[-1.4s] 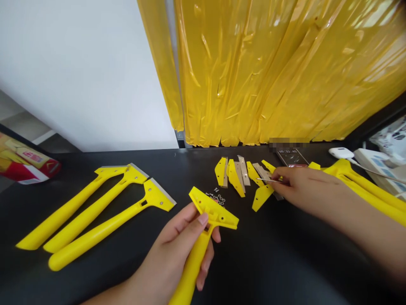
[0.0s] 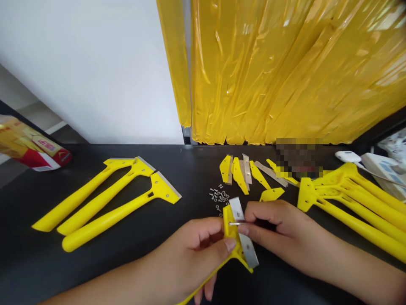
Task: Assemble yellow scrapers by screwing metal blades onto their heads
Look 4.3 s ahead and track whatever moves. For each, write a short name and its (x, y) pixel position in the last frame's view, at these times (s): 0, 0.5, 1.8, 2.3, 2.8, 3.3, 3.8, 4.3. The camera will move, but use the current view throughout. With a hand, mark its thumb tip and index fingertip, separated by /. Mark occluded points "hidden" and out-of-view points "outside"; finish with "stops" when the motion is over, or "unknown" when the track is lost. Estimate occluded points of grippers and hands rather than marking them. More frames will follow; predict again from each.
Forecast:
yellow scraper handle: (213, 271) (207, 280) (198, 285) (196, 278) (195, 278) (195, 284) (191, 288) (195, 280)
small screwdriver: (244, 224) (240, 227) (240, 215) (272, 192) (301, 194) (276, 203) (289, 206) (259, 215)
metal scraper blade: (244, 232) (243, 238) (238, 241) (233, 232) stops
yellow blade cover plate: (271, 195) (271, 195) (271, 195) (270, 200) (268, 212) (263, 264) (263, 269) (231, 222)
left hand: (241, 237)/(240, 250) (241, 244)/(240, 254) (242, 244)/(226, 275) (233, 234)/(226, 256) (232, 231)/(228, 249) (237, 239)/(228, 260) (236, 240)/(229, 258) (231, 232)/(228, 252)
right hand: (239, 230)/(254, 242) (233, 238)/(255, 249) (243, 226)/(252, 239) (273, 201)/(264, 193) (269, 206)/(279, 212) (256, 229)/(232, 195) (265, 227)/(266, 226) (240, 239)/(256, 245)

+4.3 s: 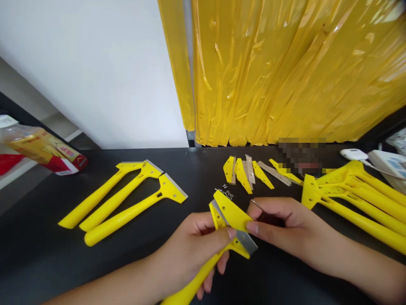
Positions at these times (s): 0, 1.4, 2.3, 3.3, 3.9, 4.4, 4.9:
yellow scraper handle: (203, 271) (200, 269) (202, 265) (219, 248) (226, 282) (252, 276) (196, 237)
small screwdriver: (261, 211) (254, 217) (260, 208) (270, 222) (268, 233) (247, 239) (260, 227)
metal scraper blade: (238, 229) (230, 206) (230, 208) (239, 225) (287, 279) (272, 273) (211, 184)
yellow blade cover plate: (233, 213) (228, 219) (229, 217) (233, 235) (279, 282) (253, 261) (210, 192)
left hand: (236, 228)/(233, 246) (234, 219)/(232, 227) (229, 218)/(229, 228) (224, 244)/(237, 230) (241, 292)/(243, 240) (272, 277)/outside (212, 194)/(223, 207)
right hand: (243, 233)/(259, 239) (239, 239)/(255, 242) (241, 229)/(252, 231) (254, 226)/(255, 252) (250, 269)/(269, 263) (242, 270)/(262, 270) (245, 223)/(228, 216)

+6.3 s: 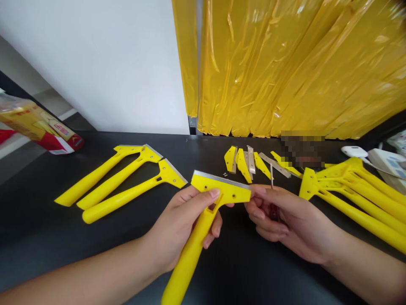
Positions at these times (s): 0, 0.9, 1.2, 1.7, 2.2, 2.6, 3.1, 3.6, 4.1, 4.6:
yellow scraper handle: (197, 239) (201, 236) (202, 237) (201, 238) (201, 238) (204, 239) (204, 235) (202, 236) (201, 240) (201, 240)
small screwdriver: (273, 193) (269, 188) (269, 189) (267, 188) (267, 190) (266, 189) (268, 187) (265, 187) (267, 186) (270, 196)
metal scraper blade: (222, 180) (225, 187) (224, 188) (222, 188) (220, 188) (220, 188) (222, 185) (219, 187) stops
yellow blade cover plate: (221, 191) (222, 196) (221, 198) (219, 197) (218, 198) (218, 198) (220, 196) (218, 197) stops
left hand: (218, 187)/(233, 203) (231, 198)/(227, 225) (229, 198)/(231, 216) (229, 200)/(233, 221) (228, 198)/(233, 220) (235, 200)/(229, 222) (228, 196)/(232, 212) (225, 198)/(232, 216) (224, 197)/(230, 222) (225, 200)/(230, 222)
right hand: (253, 190)/(259, 213) (243, 204)/(251, 212) (242, 204)/(252, 210) (241, 202)/(248, 213) (239, 201)/(240, 210) (240, 197)/(244, 207) (241, 193)/(245, 205) (241, 190)/(241, 203) (243, 192)/(249, 205) (241, 201)/(229, 193)

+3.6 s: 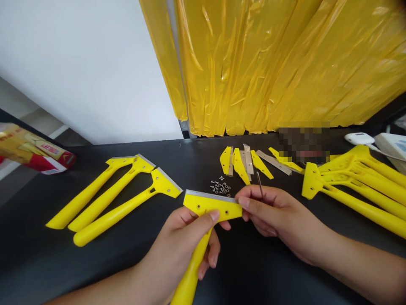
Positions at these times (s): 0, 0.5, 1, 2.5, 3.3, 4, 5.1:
yellow scraper handle: (197, 254) (196, 259) (195, 260) (181, 244) (180, 246) (181, 247) (186, 254)
small screwdriver: (261, 193) (263, 192) (267, 204) (276, 189) (249, 198) (258, 198) (264, 186)
metal scraper blade: (213, 197) (213, 199) (215, 199) (195, 179) (197, 180) (198, 180) (212, 192)
yellow blade cover plate: (213, 208) (213, 211) (213, 210) (194, 189) (196, 190) (197, 190) (210, 202)
small metal screw: hidden hidden hidden (218, 201) (217, 202) (226, 204) (220, 209)
left hand: (220, 208)/(230, 227) (219, 208)/(227, 234) (220, 210)/(227, 234) (202, 187)/(211, 206) (203, 189)/(213, 207) (203, 190)/(213, 209) (213, 203)/(221, 225)
right hand: (235, 200)/(238, 211) (237, 201)/(246, 214) (236, 212)/(223, 203) (257, 195)/(243, 197) (244, 203)/(239, 202) (253, 202)/(249, 201) (268, 184)/(266, 183)

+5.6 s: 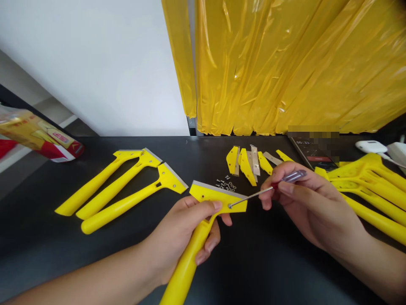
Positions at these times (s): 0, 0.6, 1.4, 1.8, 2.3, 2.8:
yellow scraper handle: (192, 250) (192, 249) (192, 249) (191, 253) (193, 251) (193, 260)
small screwdriver: (274, 186) (279, 188) (289, 199) (297, 209) (296, 211) (301, 226)
small metal screw: (230, 206) (230, 206) (229, 204) (230, 206) (231, 206) (235, 213)
left hand: (220, 200)/(229, 223) (220, 200)/(229, 223) (220, 199)/(227, 222) (220, 200)/(227, 222) (220, 200)/(227, 223) (227, 206)/(232, 228)
right hand: (278, 183)/(276, 182) (281, 187)/(278, 185) (287, 201)/(285, 201) (292, 216)/(292, 214) (292, 221)/(290, 216) (299, 234)/(287, 228)

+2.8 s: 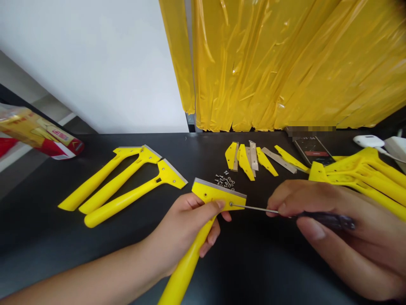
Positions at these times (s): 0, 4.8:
metal scraper blade: (221, 187) (226, 194)
yellow blade cover plate: (219, 197) (223, 204)
left hand: (226, 199)/(230, 220) (231, 206)/(233, 229)

